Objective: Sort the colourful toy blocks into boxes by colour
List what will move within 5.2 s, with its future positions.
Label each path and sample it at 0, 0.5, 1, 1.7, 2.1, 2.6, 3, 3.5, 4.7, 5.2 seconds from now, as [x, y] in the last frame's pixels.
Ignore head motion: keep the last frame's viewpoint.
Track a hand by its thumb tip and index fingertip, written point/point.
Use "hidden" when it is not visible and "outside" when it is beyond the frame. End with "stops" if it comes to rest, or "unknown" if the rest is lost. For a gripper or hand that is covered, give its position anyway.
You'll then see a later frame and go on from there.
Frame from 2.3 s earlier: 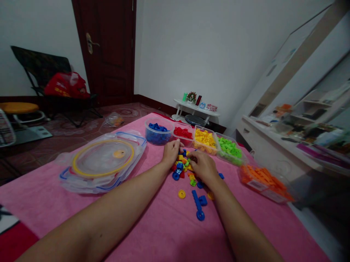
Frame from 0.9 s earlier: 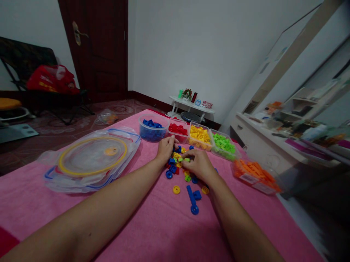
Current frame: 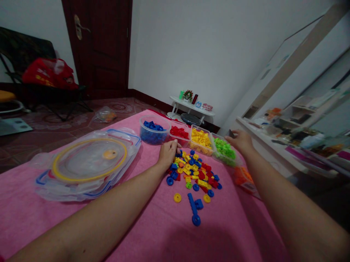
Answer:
small green piece: hidden hidden hidden hidden hidden hidden hidden [179, 162] [177, 159] [199, 149]
left hand: [177, 140]/[181, 147] [175, 139]/[180, 146] [175, 139]/[180, 146] [176, 139]/[180, 146] [177, 139]/[181, 146] [177, 139]/[182, 146] [176, 138]/[180, 145] [166, 135]/[173, 141] stops
right hand: [224, 136]/[224, 134] [178, 168]/[172, 164] [197, 170]/[199, 176] [201, 170]/[201, 173] [227, 143]/[228, 141] unknown

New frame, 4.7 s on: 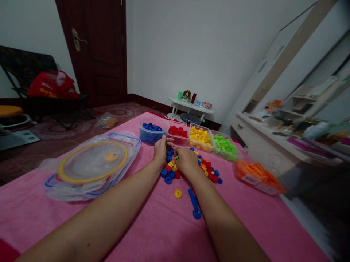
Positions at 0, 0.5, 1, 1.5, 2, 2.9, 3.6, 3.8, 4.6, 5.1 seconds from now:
small green piece: [177, 157] [197, 146] [216, 137] hidden hidden hidden hidden hidden hidden hidden
left hand: [166, 135]/[172, 141] [166, 135]/[173, 141] [167, 135]/[174, 141] [168, 135]/[174, 141] [168, 135]/[174, 141] [168, 135]/[175, 142] [168, 135]/[175, 141] [167, 135]/[173, 140] [187, 139]/[190, 141] [180, 160]/[176, 158]
right hand: [179, 158]/[176, 156] [203, 154]/[201, 152] [215, 142]/[215, 141] [195, 154]/[192, 154] [200, 160]/[199, 157] [210, 161]/[206, 159] [212, 145]/[211, 142] [180, 161]/[177, 156] [189, 164]/[184, 163] [188, 170]/[185, 161]

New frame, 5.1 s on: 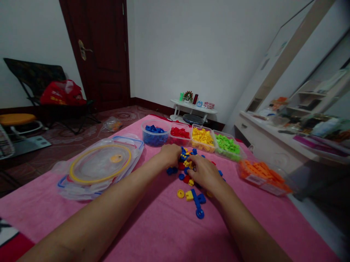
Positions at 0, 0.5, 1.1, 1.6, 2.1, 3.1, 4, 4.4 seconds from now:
long blue bar: [196, 199] [196, 199] [196, 199] [196, 199] [196, 199] [196, 199] [196, 166] hidden
handful of blue blocks: hidden hidden [177, 155] [188, 159] [178, 135] hidden hidden hidden
left hand: [182, 161]/[178, 158] [171, 172]/[174, 169] [178, 153]/[178, 153] [194, 141]/[198, 153] [184, 129]/[185, 132] [188, 187]/[191, 185] [201, 157]/[204, 165] [192, 149]/[194, 154]
right hand: [190, 170]/[187, 161] [181, 180]/[181, 174] [178, 174]/[175, 171] [195, 156]/[191, 150] [206, 148]/[205, 147] [200, 202]/[197, 188] [202, 169]/[205, 169] [204, 206]/[199, 205]

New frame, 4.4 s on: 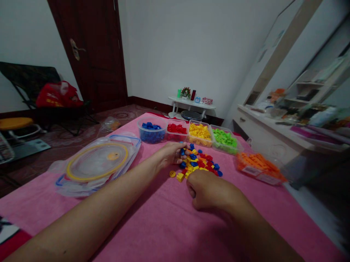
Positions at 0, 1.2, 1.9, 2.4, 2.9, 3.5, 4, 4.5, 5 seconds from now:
handful of red blocks: hidden hidden hidden [179, 147] [180, 146] [187, 157] [188, 158] hidden hidden
left hand: [187, 143]/[189, 148] [171, 121]/[169, 119] [173, 162]/[176, 162] [179, 147]/[180, 148] [183, 144]/[186, 140] [199, 150]/[199, 151] [195, 146]/[198, 148] [182, 120]/[182, 120] [192, 133]/[190, 134]
right hand: [199, 197]/[194, 196] [196, 147]/[193, 148] [185, 165]/[177, 161] [183, 173]/[181, 174] [209, 157]/[206, 154] [213, 151]/[211, 150] [202, 142]/[200, 142] [213, 139]/[212, 141] [199, 158]/[196, 157]

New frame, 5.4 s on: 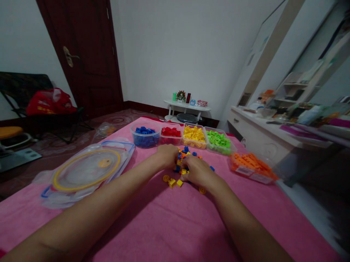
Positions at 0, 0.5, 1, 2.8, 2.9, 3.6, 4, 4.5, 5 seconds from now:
handful of blue blocks: hidden hidden hidden hidden hidden [187, 160] [187, 159] [192, 155] [173, 127]
left hand: [175, 168]/[176, 162] [165, 178]/[169, 176] [172, 175]/[173, 174] [200, 117]/[197, 121] [201, 126]/[199, 129] [177, 159]/[180, 157] [186, 161]/[191, 160] [193, 145]/[198, 150] [179, 121]/[179, 124]
right hand: [183, 179]/[183, 171] [182, 185]/[178, 181] [181, 183]/[180, 182] [210, 144]/[208, 143] [206, 152]/[202, 148] [212, 172]/[208, 167] [210, 162]/[210, 162] [197, 145]/[197, 141] [201, 141]/[199, 140]

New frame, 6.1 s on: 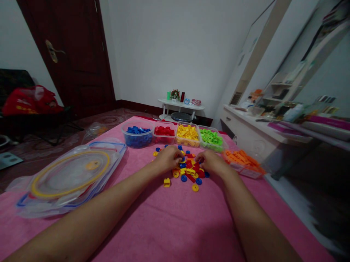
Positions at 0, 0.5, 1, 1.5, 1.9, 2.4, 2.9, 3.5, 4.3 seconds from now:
small blue wheel: [207, 175] [207, 175] [206, 171] [205, 160] [182, 155] hidden hidden hidden hidden
handful of blue blocks: hidden hidden hidden hidden hidden [160, 153] [160, 153] [162, 152] [173, 150]
left hand: [180, 160]/[183, 160] [182, 165]/[183, 164] [181, 165]/[185, 164] [187, 161]/[186, 162] [184, 147]/[190, 152] [162, 120]/[162, 121] [161, 148]/[164, 148] [158, 153]/[162, 152] [174, 149]/[179, 145]
right hand: [203, 165]/[197, 161] [208, 163]/[207, 162] [210, 178]/[205, 171] [207, 163]/[204, 162] [184, 152]/[181, 146] [191, 143]/[189, 143] [192, 147]/[189, 147] [182, 165]/[179, 161] [181, 164]/[179, 159]

